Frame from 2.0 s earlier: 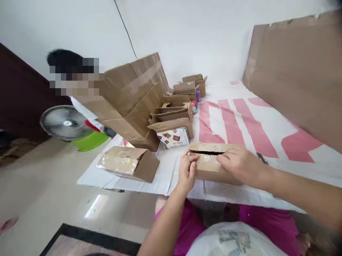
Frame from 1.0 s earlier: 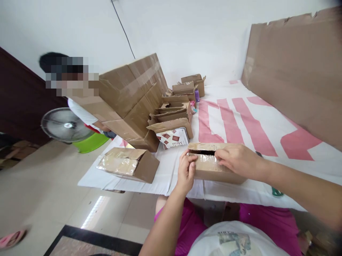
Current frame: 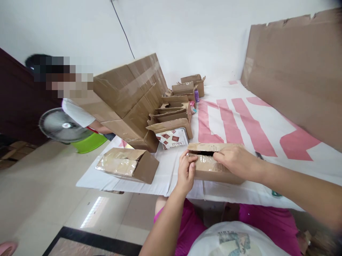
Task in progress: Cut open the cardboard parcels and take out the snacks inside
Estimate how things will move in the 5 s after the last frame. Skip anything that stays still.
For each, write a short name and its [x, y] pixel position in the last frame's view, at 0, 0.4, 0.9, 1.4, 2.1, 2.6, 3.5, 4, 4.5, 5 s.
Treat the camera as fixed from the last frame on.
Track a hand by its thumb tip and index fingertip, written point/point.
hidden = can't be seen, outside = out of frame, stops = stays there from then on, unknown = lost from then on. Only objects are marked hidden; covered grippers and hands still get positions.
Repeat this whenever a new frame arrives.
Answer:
left hand: [193, 163]/[197, 159] [193, 163]/[197, 159] [193, 164]/[198, 159] [193, 164]/[197, 159] [193, 164]/[197, 159] [193, 165]/[197, 158] [193, 162]/[196, 152] [192, 163]/[196, 152] [193, 163]/[189, 149] [201, 181]/[200, 182]
right hand: [221, 158]/[221, 163] [218, 160]/[218, 162] [218, 160]/[218, 161] [227, 152]/[225, 155] [227, 154]/[220, 154] [222, 154]/[219, 154] [220, 141]/[213, 140] [215, 144]/[210, 147] [220, 146]/[216, 144] [221, 169]/[214, 169]

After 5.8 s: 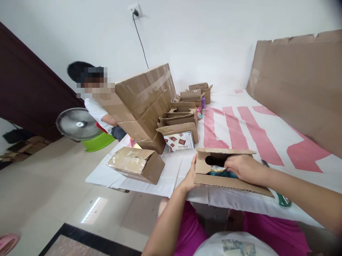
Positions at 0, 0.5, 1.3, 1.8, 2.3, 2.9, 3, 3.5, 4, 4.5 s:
taped brown cardboard box: [226, 171] [230, 166] [189, 144] [189, 146] [189, 146] [189, 146] [189, 146] [189, 146] [189, 138] [188, 138]
blue snack bag: [222, 172] [271, 134] [227, 174] [227, 183] [249, 138] [197, 169] [194, 169] [194, 165] [194, 161] [193, 160]
right hand: [229, 166]/[228, 172] [290, 145]/[288, 143] [242, 176]/[239, 176] [246, 205]/[239, 175] [265, 143]/[260, 132] [225, 188]/[221, 176] [224, 189]/[219, 179] [225, 189]/[221, 185] [223, 190]/[220, 187] [221, 183]/[218, 168]

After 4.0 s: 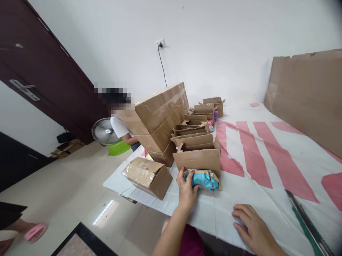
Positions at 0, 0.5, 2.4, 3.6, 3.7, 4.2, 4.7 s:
taped brown cardboard box: [197, 156] [196, 156] [200, 144] [191, 138] stops
blue snack bag: [203, 180] [201, 179] [207, 167] [192, 152] stops
taped brown cardboard box: [148, 177] [148, 177] [148, 177] [148, 177] [148, 177] [170, 183] [224, 179]
left hand: [195, 184]/[193, 172] [195, 186]/[193, 177] [215, 167]/[217, 158] [203, 170]/[202, 156] [185, 184]/[185, 171] [151, 183]/[153, 182] [141, 170]/[132, 164]
right hand: [235, 222]/[231, 217] [232, 212]/[229, 192] [193, 122]/[195, 121] unknown

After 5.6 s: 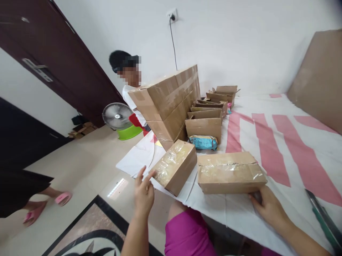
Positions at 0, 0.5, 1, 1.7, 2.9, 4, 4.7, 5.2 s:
taped brown cardboard box: [231, 174] [242, 191] [251, 198] [250, 198] [251, 199] [265, 204] [265, 204] [265, 209]
green utility knife: [324, 221] [324, 221] [329, 230] hidden [339, 199] hidden hidden hidden
left hand: [151, 181]/[154, 174] [215, 191]/[210, 173] [221, 203]/[214, 184] [223, 204]/[216, 185] [219, 204]/[209, 183] [217, 205]/[211, 188] [217, 193]/[219, 192] [213, 193]/[214, 190]
right hand: [250, 193]/[252, 186] [268, 221]/[265, 215] [309, 208]/[315, 208] unknown

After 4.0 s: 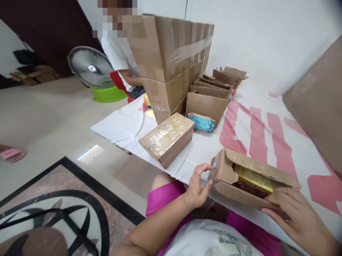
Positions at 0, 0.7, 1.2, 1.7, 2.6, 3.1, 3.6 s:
small scrap of tape: [213, 165] [212, 167] [212, 169] [212, 170] [321, 213] outside outside
left hand: [210, 182]/[209, 166] [209, 171]/[212, 171] [208, 171]/[211, 169] [208, 168]/[210, 170] [237, 204]/[244, 209] [235, 199]/[240, 204] [234, 201]/[241, 206]
right hand: [265, 212]/[265, 202] [263, 210]/[265, 204] [266, 214]/[265, 200] [262, 212]/[263, 202] [327, 211]/[328, 214] outside outside

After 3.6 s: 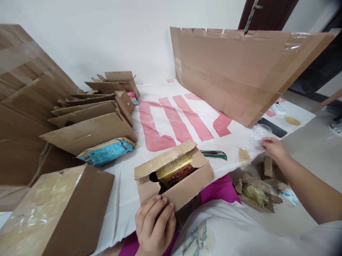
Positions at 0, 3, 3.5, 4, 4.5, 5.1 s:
taped brown cardboard box: [174, 176] hidden [180, 177] [178, 176] [179, 175] [178, 169]

